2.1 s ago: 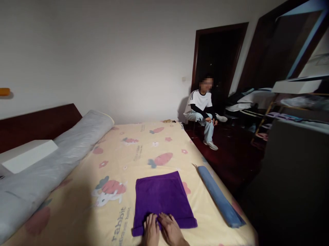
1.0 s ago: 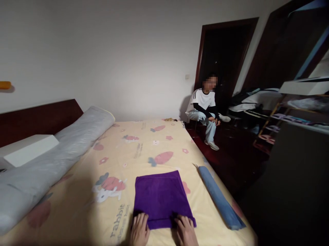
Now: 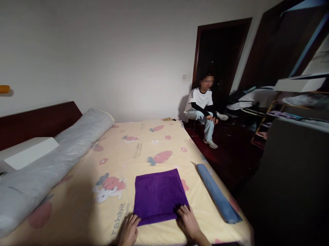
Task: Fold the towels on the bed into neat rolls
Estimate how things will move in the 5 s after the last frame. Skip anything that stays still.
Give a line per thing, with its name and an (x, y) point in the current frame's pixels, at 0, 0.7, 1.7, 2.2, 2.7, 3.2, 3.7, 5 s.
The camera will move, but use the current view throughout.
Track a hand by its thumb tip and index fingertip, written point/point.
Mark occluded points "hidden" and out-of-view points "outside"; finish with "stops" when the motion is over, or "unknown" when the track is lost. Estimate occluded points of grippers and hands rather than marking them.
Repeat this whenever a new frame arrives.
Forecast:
left hand: (132, 229)/(141, 220) (129, 227)/(134, 222) (147, 223)/(150, 215) (153, 221)/(158, 214) (144, 218)/(147, 211) (139, 219)/(142, 211) (141, 215)/(143, 208) (150, 231)/(157, 219)
right hand: (181, 218)/(175, 213) (183, 220)/(180, 217) (174, 221)/(170, 212) (168, 222)/(163, 216) (177, 215)/(173, 210) (178, 214)/(174, 205) (177, 208)/(175, 202) (177, 229)/(168, 214)

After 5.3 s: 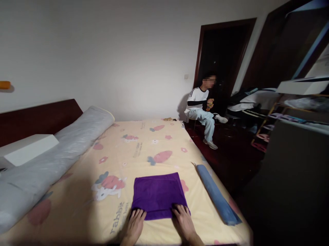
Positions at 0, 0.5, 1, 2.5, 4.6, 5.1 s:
purple towel: (159, 196) (159, 194) (159, 205) (159, 203) (160, 199) (160, 200)
left hand: (140, 220)/(146, 212) (131, 218)/(137, 213) (131, 226)/(134, 222) (132, 217)/(134, 214) (135, 193)/(135, 193) (134, 189)/(135, 191)

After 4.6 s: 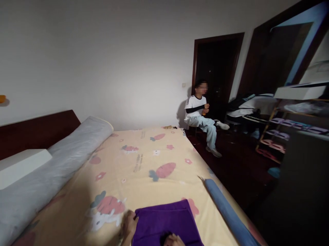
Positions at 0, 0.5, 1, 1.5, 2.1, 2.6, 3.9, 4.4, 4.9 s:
purple towel: (166, 224) (166, 226) (167, 226) (165, 232) (165, 233) (164, 229) stops
left hand: (135, 217)/(136, 218) (135, 213)/(136, 215) (154, 232)/(157, 220) (146, 240)/(148, 224) outside outside/(142, 245) outside/(159, 237) outside/(158, 238) (137, 245)/(140, 235)

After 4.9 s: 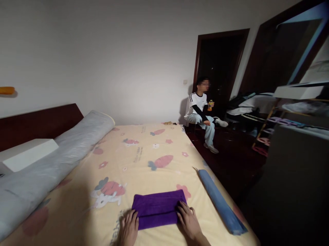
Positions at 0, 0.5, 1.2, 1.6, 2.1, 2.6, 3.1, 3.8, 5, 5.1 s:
purple towel: (159, 209) (160, 208) (160, 208) (160, 208) (160, 208) (160, 216) (159, 214) (160, 214) (157, 217) (158, 218)
left hand: (136, 220)/(138, 213) (146, 218)/(149, 208) (153, 230)/(156, 215) (137, 230)/(142, 214) (133, 226)/(140, 215) (134, 232)/(140, 221) (150, 223)/(155, 211) (153, 231)/(159, 215) (144, 224)/(149, 210) (152, 226)/(155, 210)
right hand: (178, 213)/(176, 208) (170, 209)/(169, 204) (170, 229)/(162, 216) (185, 223)/(177, 209) (186, 220)/(179, 211) (185, 220)/(180, 213) (165, 225)/(161, 211) (170, 228)/(163, 213) (170, 226)/(162, 207) (163, 228)/(157, 209)

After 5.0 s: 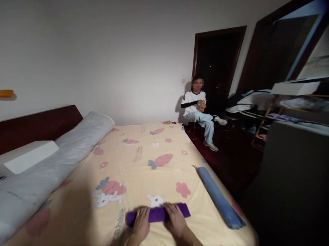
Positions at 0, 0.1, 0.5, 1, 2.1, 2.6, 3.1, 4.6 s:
purple towel: (158, 215) (159, 215) (158, 214) (158, 213) (159, 216) (159, 216) (158, 214) (171, 215)
left hand: (145, 222)/(150, 208) (153, 223)/(156, 208) (141, 224)/(145, 207) (131, 227)/(138, 208) (156, 209)/(155, 196) (156, 210)/(155, 197) (134, 217)/(137, 205) (175, 240)/(174, 229)
right hand: (171, 223)/(163, 205) (164, 225)/(158, 207) (174, 219)/(168, 204) (181, 216)/(176, 200) (158, 209)/(156, 199) (158, 209)/(156, 200) (180, 208)/(178, 197) (171, 204)/(167, 197)

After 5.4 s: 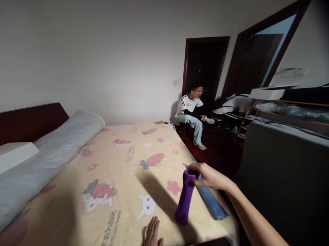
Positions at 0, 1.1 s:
purple towel: (186, 197) (194, 187)
right hand: (193, 181)/(188, 175) (213, 214)/(199, 205)

